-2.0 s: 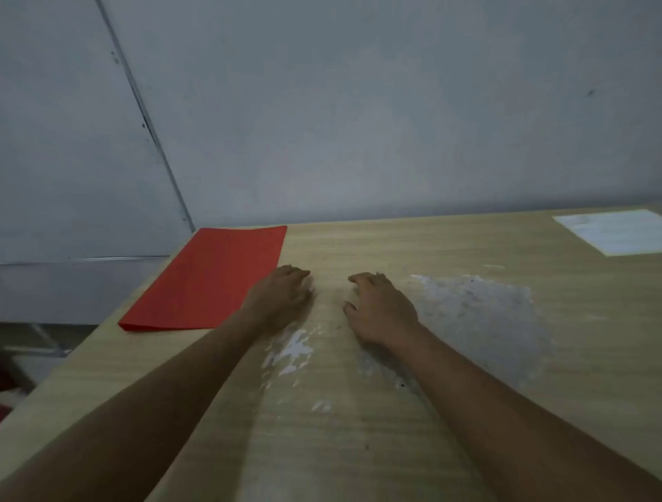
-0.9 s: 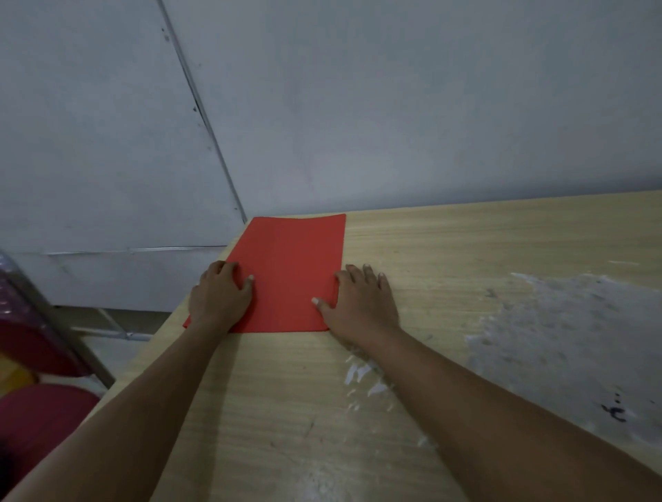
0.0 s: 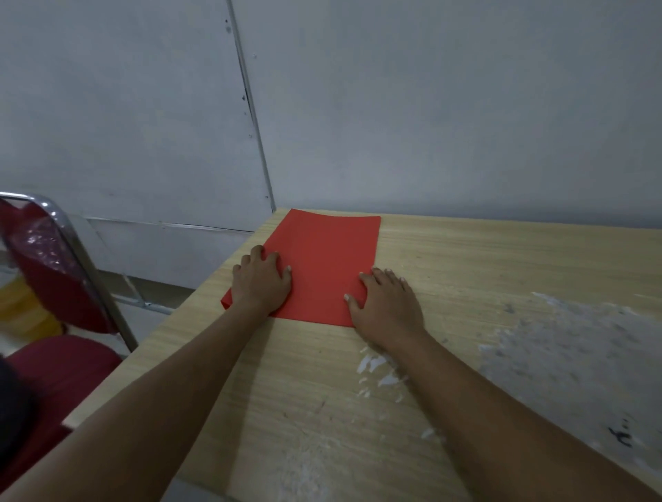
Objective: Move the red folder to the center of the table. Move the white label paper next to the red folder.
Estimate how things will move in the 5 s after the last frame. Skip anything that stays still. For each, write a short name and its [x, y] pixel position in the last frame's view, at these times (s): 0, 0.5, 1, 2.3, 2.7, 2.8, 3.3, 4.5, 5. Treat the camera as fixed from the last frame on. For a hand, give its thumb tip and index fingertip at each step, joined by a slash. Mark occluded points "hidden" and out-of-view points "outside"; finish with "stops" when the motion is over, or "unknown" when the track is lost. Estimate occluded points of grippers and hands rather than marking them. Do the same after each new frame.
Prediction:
red folder: [320, 264] [338, 271] [395, 283] [453, 301] [452, 300] [452, 300] [448, 299] [416, 294] [416, 294]
left hand: [288, 267]/[274, 256] [308, 275]/[296, 264] [367, 291]/[351, 283] [441, 321]/[415, 297] [441, 323]/[416, 296] [441, 323]/[416, 295] [442, 325]/[416, 296] outside outside
right hand: [348, 293]/[365, 271] [375, 305]/[390, 280] [452, 327]/[463, 303] [564, 371]/[568, 337] [565, 375]/[568, 341] [566, 377]/[570, 342] [566, 376]/[570, 341] outside outside

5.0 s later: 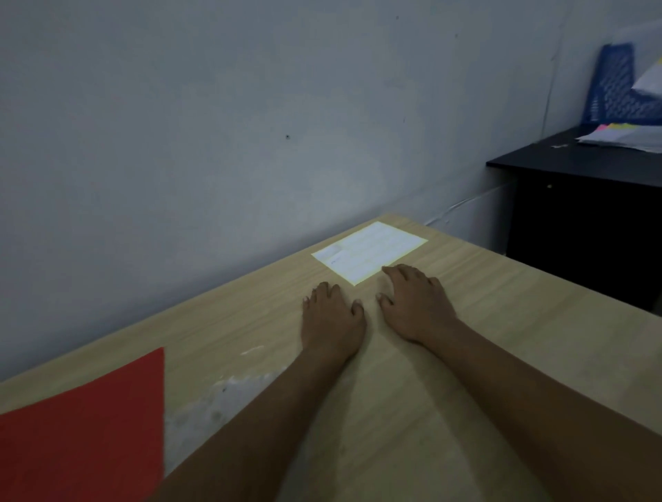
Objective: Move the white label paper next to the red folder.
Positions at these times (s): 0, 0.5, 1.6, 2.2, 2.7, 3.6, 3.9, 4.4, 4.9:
white label sheet with yellow backing: [369, 250] [368, 251] [361, 277] [323, 328] [296, 359] [269, 394] [266, 398] [264, 402] [259, 404]
left hand: [355, 301]/[335, 291] [353, 276]/[325, 267] [338, 312]/[310, 291] [289, 385]/[259, 350] [254, 433]/[222, 389] [218, 482]/[188, 428] [210, 485]/[182, 430] [207, 485]/[180, 430] [205, 456]/[174, 399]
right hand: [378, 293]/[386, 267] [398, 261]/[409, 242] [382, 294]/[408, 283] [346, 359]/[377, 337] [319, 392]/[354, 363] [291, 432]/[332, 391] [286, 437]/[329, 393] [284, 439]/[327, 397] [251, 425]/[269, 393]

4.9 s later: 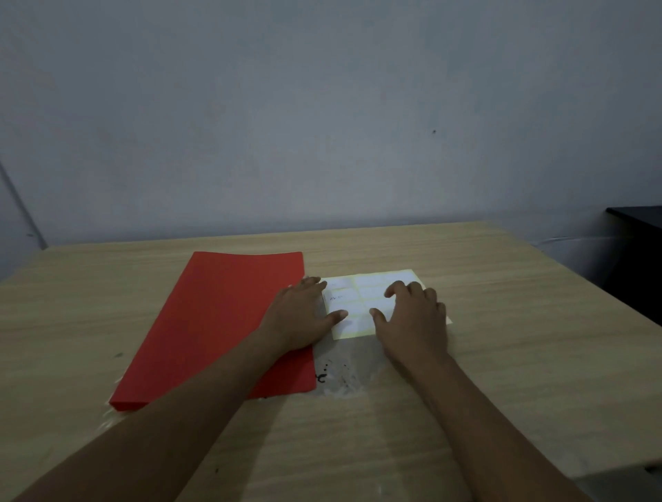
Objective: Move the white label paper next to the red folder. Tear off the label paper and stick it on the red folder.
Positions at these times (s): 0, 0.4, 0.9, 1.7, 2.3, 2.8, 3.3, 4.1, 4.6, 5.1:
small white label sticker: [340, 296] [340, 296] [340, 297] [345, 284] [303, 263] [283, 257] [280, 259] stops
left hand: [344, 311]/[324, 279] [344, 316]/[323, 283] [344, 316]/[322, 283] [344, 314]/[321, 281] [287, 251]/[281, 253] [272, 256]/[268, 249] [268, 262]/[265, 255] stops
right hand: [373, 307]/[388, 295] [351, 294]/[357, 284] [357, 287]/[357, 292] [357, 280]/[359, 287] [319, 259]/[317, 264] [295, 253]/[294, 255] stops

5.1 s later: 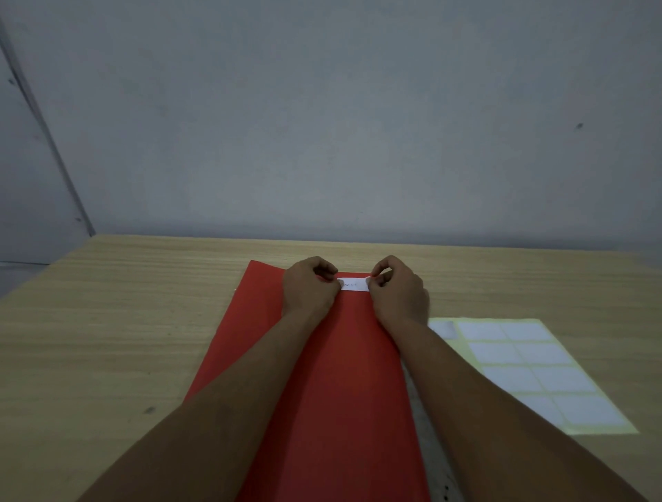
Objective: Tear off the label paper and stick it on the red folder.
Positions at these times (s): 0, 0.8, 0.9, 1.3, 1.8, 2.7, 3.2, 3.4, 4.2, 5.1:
left hand: [341, 284]/[338, 275] [337, 282]/[350, 275] [333, 284]/[352, 275] [333, 286]/[353, 276] [343, 280]/[347, 277] [332, 282]/[344, 273] [333, 290]/[351, 289] [326, 283]/[333, 284] [329, 283]/[338, 283] [337, 272]/[326, 283]
right hand: [374, 281]/[375, 278] [377, 282]/[375, 279] [378, 283]/[375, 279] [368, 281]/[368, 282] [360, 279]/[370, 286] [363, 280]/[363, 281] [368, 283]/[370, 286] [368, 286]/[372, 292] [368, 285]/[372, 291] [366, 278]/[371, 284]

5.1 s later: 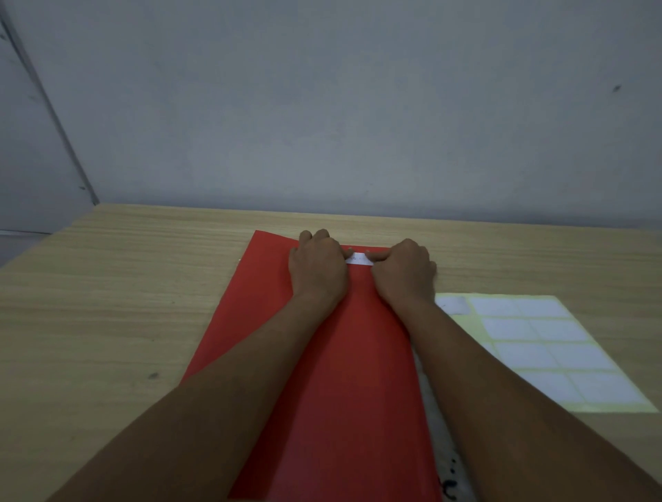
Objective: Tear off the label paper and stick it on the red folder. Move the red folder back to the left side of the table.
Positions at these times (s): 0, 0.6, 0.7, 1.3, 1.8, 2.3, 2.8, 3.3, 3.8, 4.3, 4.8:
red folder: [321, 345] [321, 345] [321, 345] [321, 345] [321, 345] [321, 345] [321, 345] [321, 345] [321, 345] [311, 343] [302, 355]
left hand: [345, 244]/[333, 255] [350, 257]/[354, 260] [345, 253]/[344, 258] [340, 247]/[333, 253] [353, 249]/[341, 264] [334, 249]/[335, 251] [335, 257]/[337, 255] [328, 270]/[344, 258] [302, 285]/[306, 279] [276, 317]/[266, 299] [266, 325]/[238, 301]
right hand: [374, 252]/[379, 258] [372, 260]/[371, 264] [372, 260]/[375, 266] [384, 257]/[383, 259] [365, 250]/[373, 254] [390, 255]/[388, 254] [386, 261]/[388, 257] [405, 251]/[393, 249] [368, 305]/[372, 281] [354, 361]/[377, 330] [344, 385]/[366, 345]

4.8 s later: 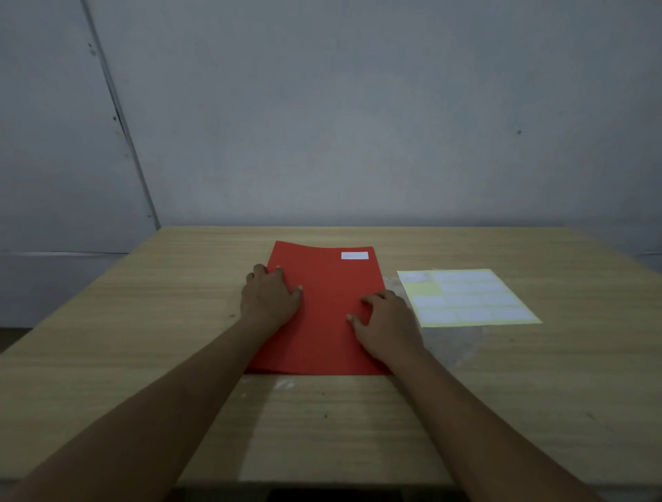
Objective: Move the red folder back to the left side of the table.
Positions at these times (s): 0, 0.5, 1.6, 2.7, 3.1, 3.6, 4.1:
red folder: [322, 303] [316, 304] [232, 273] [212, 267] stops
left hand: [298, 287]/[278, 277] [293, 286]/[272, 279] [209, 261]/[194, 252] [190, 257]/[176, 247] stops
right hand: [349, 313]/[362, 296] [340, 312]/[353, 297] [245, 276]/[261, 266] [226, 268]/[242, 259] stops

